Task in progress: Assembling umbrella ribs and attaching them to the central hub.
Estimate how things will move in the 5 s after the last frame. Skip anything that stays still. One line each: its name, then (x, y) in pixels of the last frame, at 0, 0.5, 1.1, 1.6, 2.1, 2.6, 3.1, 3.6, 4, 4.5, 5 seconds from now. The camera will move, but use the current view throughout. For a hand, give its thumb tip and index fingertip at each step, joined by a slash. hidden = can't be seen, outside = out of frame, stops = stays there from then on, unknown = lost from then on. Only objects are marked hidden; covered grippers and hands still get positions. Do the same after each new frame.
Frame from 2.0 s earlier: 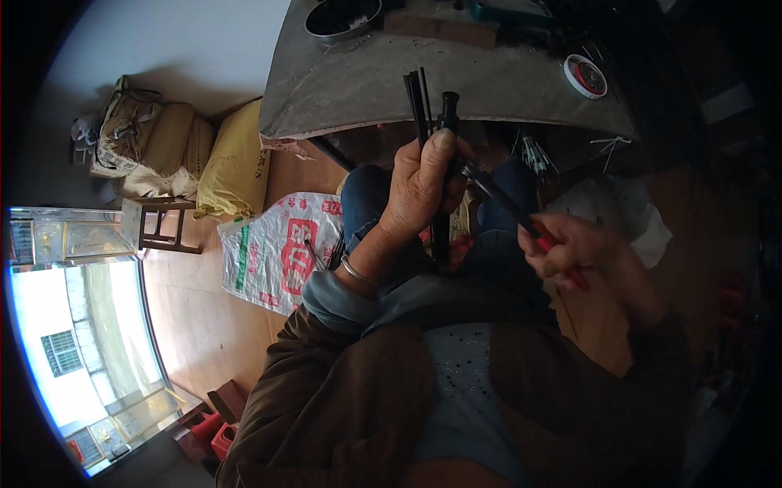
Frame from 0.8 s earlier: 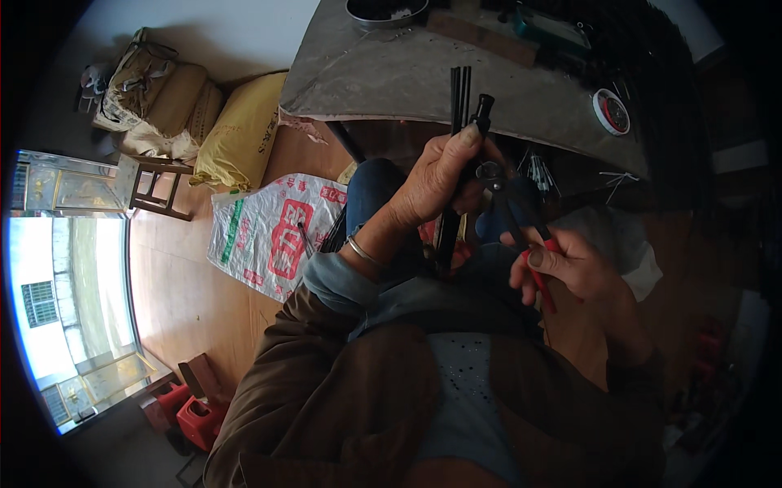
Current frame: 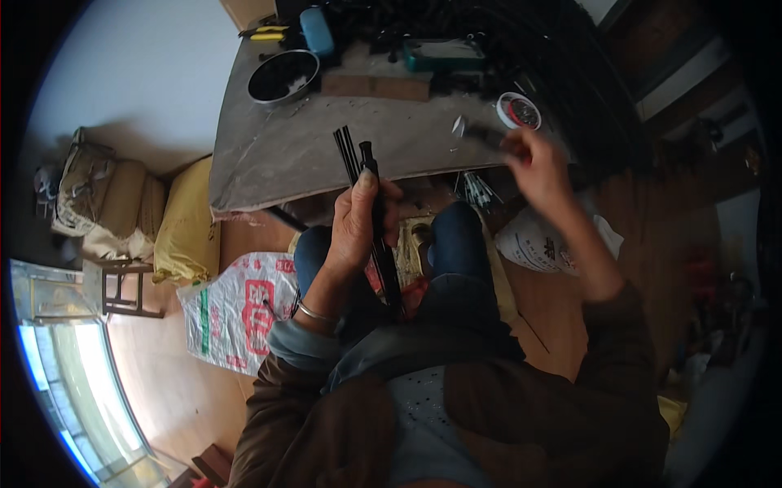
red-handled end-cutting pliers: (499, 142) (510, 93) (487, 125) (384, 190) (374, 199) (376, 205) (375, 206) (374, 208) (377, 220) (432, 274) (426, 283)
bundle of black umbrella ribs with hub: (371, 222) (387, 211) (382, 215) (348, 237) (351, 236) (350, 238) (351, 241) (352, 240) (342, 243) (364, 238) (364, 238)
left hand: (366, 172)/(397, 196) (384, 161)/(411, 186) (382, 175)/(407, 189) (335, 198)/(363, 191) (338, 195)/(372, 187) (341, 193)/(370, 190) (343, 196)/(372, 191) (346, 195)/(373, 192) (320, 188)/(370, 204) (350, 179)/(398, 217) (355, 182)/(402, 216)
right hand: (506, 155)/(506, 139) (517, 104)/(524, 100) (473, 130)/(469, 144) (375, 190)/(373, 211) (371, 191)/(368, 207) (373, 195)/(373, 212) (375, 193)/(375, 210) (375, 196)/(371, 207) (395, 211)/(388, 213) (453, 284)/(437, 276) (444, 279)/(428, 270)

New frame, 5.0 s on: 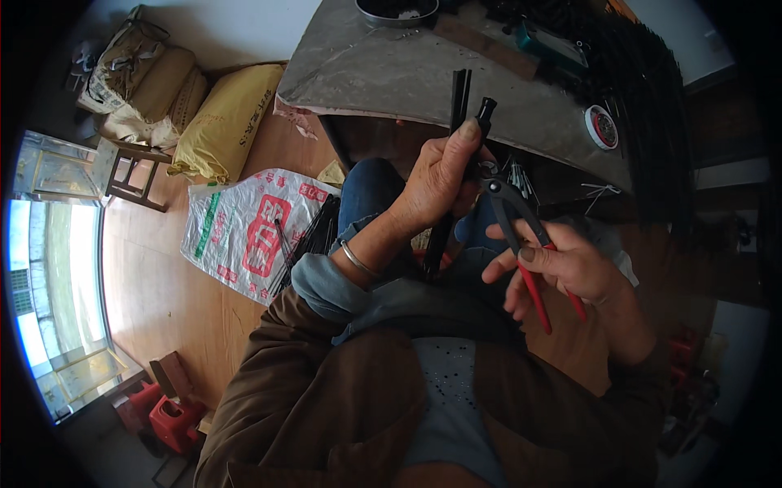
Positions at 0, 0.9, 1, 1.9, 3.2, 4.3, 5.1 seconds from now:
red-handled end-cutting pliers: (527, 239) (549, 237) (549, 239) (527, 98) stops
bundle of black umbrella ribs with hub: (451, 178) (459, 184) (459, 182) (315, 67) (469, 196) (470, 190) (458, 175)
left hand: (468, 119)/(491, 172) (471, 123)/(488, 171) (478, 125)/(493, 174) outside/(311, 5) (498, 153)/(494, 140) (492, 116)/(489, 130) (411, 20)/(409, 18)
right hand: (523, 245)/(496, 233) (539, 251)/(524, 245) (536, 253)/(521, 249) (505, 117)/(523, 102) (447, 197)/(460, 180) (484, 153)/(490, 158) (467, 154)/(463, 152)

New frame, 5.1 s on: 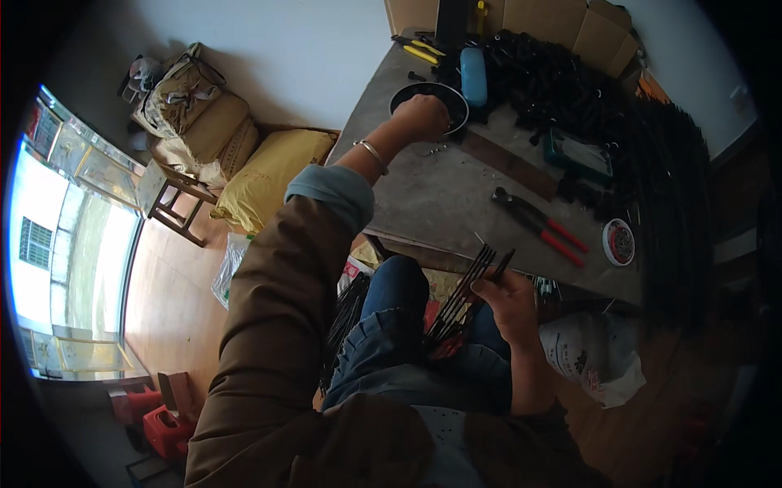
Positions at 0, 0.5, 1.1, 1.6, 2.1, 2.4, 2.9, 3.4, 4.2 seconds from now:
bundle of black umbrella ribs with hub: (466, 300) (466, 295) (450, 317) (435, 321) (430, 322) (432, 321) (438, 322) (441, 323) (452, 328)
small black plastic top hub: hidden (470, 165) (454, 254) (429, 248) (433, 252) (436, 253) (443, 255) (444, 253) (455, 260)
left hand: (446, 125)/(445, 122) (467, 172)/(471, 166) (447, 237)/(460, 236) (414, 234)/(440, 238) (421, 237)/(435, 245) (424, 239)/(437, 243) (436, 234)/(440, 245) (447, 267)/(453, 239) (448, 269)/(466, 247)
right hand: (476, 282)/(474, 278) (477, 271)/(472, 270) (453, 303)/(447, 303) (440, 292)/(431, 295) (435, 292)/(431, 294) (435, 288)/(433, 291) (440, 286)/(441, 290) (458, 280)/(451, 288) (454, 287)/(451, 303)

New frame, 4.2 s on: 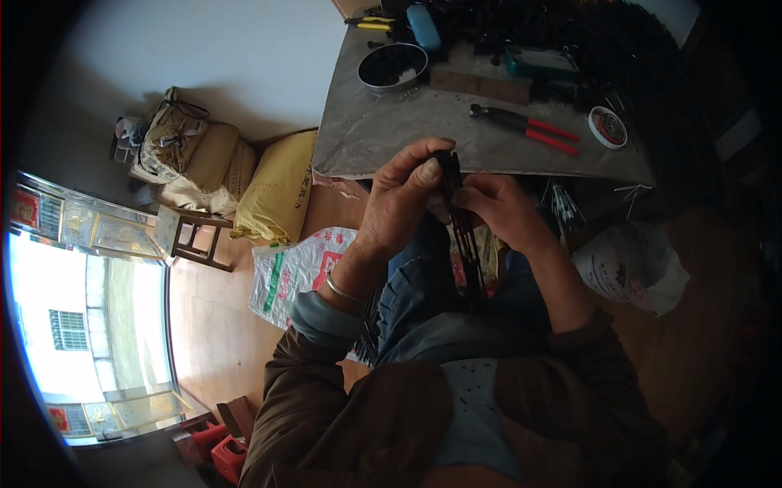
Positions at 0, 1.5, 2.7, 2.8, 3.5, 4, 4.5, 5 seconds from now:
red-handled end-cutting pliers: (525, 126) (525, 126) (525, 126) (525, 126) (525, 126) (523, 123) (520, 168) (495, 207)
bundle of black umbrella ribs with hub: (463, 229) (454, 228) (425, 227) (427, 229) (433, 239) (433, 230) stops
small black plastic top hub: (441, 159) (437, 163) (405, 166) (409, 169) (426, 188) hidden hidden hidden
left hand: (436, 167)/(448, 146) (445, 177)/(443, 158) (370, 150)/(417, 181) (375, 152)/(421, 184) (394, 165)/(435, 202) (411, 163)/(457, 187) (417, 151)/(461, 182) (410, 153)/(452, 180)
right hand: (453, 192)/(457, 211) (457, 193)/(458, 212) (442, 157)/(442, 152) (436, 154)/(438, 147) (437, 170)/(443, 179) (524, 135)/(536, 129) (522, 182)/(533, 165) (504, 224)/(499, 206)

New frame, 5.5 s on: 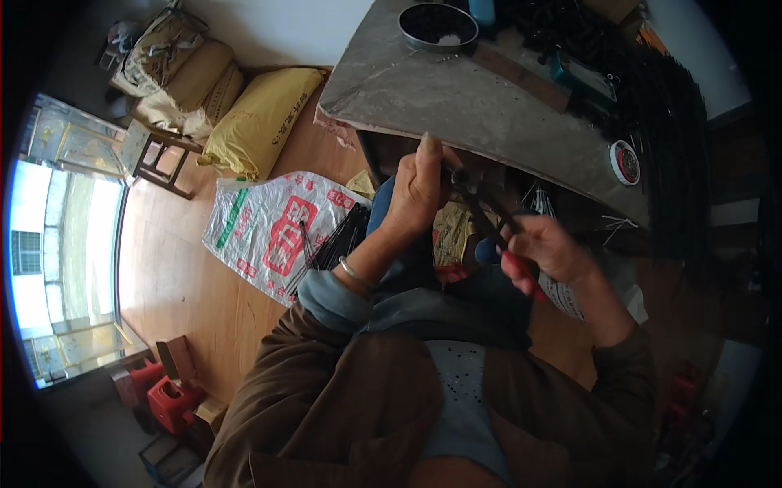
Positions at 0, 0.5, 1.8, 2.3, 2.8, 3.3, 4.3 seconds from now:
red-handled end-cutting pliers: (499, 232) (512, 245) (501, 252) (505, 224) (627, 144) (636, 142) (493, 153)
bundle of black umbrella ribs with hub: (430, 220) (440, 220) (434, 218) (429, 213) (447, 210) (450, 208) (446, 221)
small black plastic top hub: hidden (463, 183) hidden (438, 175) (446, 170) (452, 169) hidden
left hand: (427, 129)/(456, 175) (453, 143)/(469, 184) (439, 137)/(471, 187) (426, 134)/(458, 184) (431, 129)/(466, 177) (437, 130)/(474, 175) (440, 177)/(451, 143)
right hand: (513, 243)/(502, 246) (531, 262)/(519, 270) (496, 258)/(479, 271) (501, 231)/(501, 223) (626, 153)/(632, 154) (633, 148)/(638, 150) (462, 142)/(458, 149)

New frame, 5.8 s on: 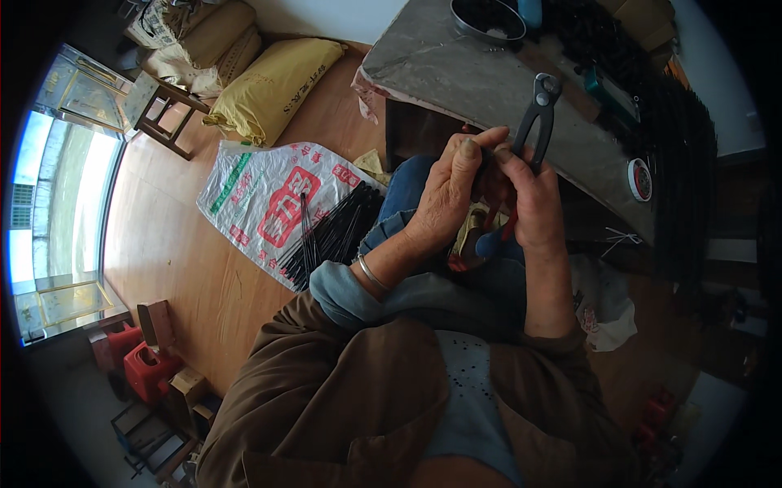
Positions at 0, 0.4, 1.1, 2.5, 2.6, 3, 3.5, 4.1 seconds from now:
red-handled end-cutting pliers: (527, 156) (529, 158) (529, 176) (558, 236) (561, 236) (529, 208) (536, 140) (515, 144)
bundle of black umbrella ribs with hub: (470, 201) (471, 202) (445, 194) (472, 198) (478, 199) (478, 176) (263, 123) (315, 212)
small black plastic top hub: hidden hidden (457, 150) (494, 158) (501, 160) hidden hidden hidden
left hand: (466, 138)/(502, 135) (473, 139)/(504, 139) (442, 113)/(483, 153) (492, 120)/(507, 168) (498, 121)/(510, 170) (484, 106)/(512, 140) (192, 53)/(204, 52) (321, 170)/(314, 174)
right hand: (503, 150)/(491, 157) (505, 151)/(494, 158) (501, 186)/(485, 168) (549, 236)/(541, 231) (551, 239)/(545, 234) (538, 208)/(538, 195) (538, 131)/(558, 125) (678, 158)/(688, 167)

